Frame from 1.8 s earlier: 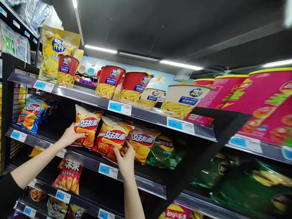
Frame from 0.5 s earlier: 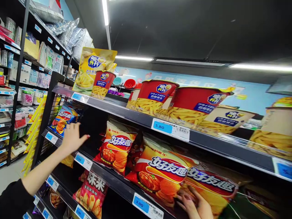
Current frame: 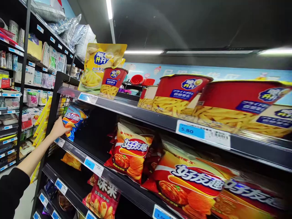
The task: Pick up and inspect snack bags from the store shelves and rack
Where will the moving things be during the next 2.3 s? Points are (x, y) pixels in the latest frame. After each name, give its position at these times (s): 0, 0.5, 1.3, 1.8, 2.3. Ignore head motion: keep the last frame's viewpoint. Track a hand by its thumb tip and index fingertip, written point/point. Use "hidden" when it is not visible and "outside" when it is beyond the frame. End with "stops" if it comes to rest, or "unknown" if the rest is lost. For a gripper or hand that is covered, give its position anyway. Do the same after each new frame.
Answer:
blue chip bag: (73, 120) (68, 148) (38, 174) (53, 169) (29, 158)
left hand: (71, 128)/(64, 117) (64, 152)/(59, 136) (46, 160)/(49, 157) (39, 160)/(44, 150) (28, 155)/(38, 157)

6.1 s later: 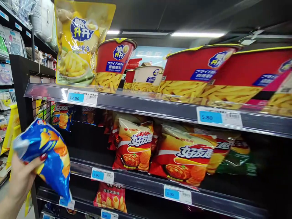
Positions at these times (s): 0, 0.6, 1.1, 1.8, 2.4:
blue chip bag: (47, 157) (53, 216) outside outside outside
left hand: (43, 152)/(32, 134) (25, 213)/(40, 172) outside/(51, 200) outside/(53, 207) outside/(52, 213)

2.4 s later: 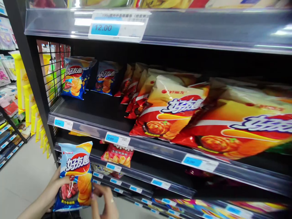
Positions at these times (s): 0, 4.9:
blue chip bag: (74, 176) (106, 81)
blue chip bag: (74, 78) (65, 150)
left hand: (71, 175)/(69, 161) (58, 134)/(64, 130)
right hand: (89, 191)/(89, 184) (100, 176)/(82, 142)

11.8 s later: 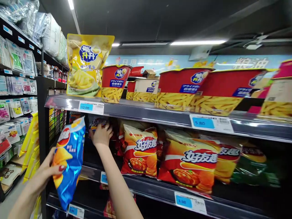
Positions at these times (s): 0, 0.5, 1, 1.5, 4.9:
blue chip bag: (99, 127) (92, 131) stops
blue chip bag: (69, 159) (45, 196) (84, 204) outside (70, 130)
left hand: (63, 165)/(62, 149) (56, 189)/(70, 182) unknown
right hand: (92, 130)/(99, 122) (82, 158)/(84, 147) (92, 194)/(94, 181) (83, 206)/(89, 187) unknown

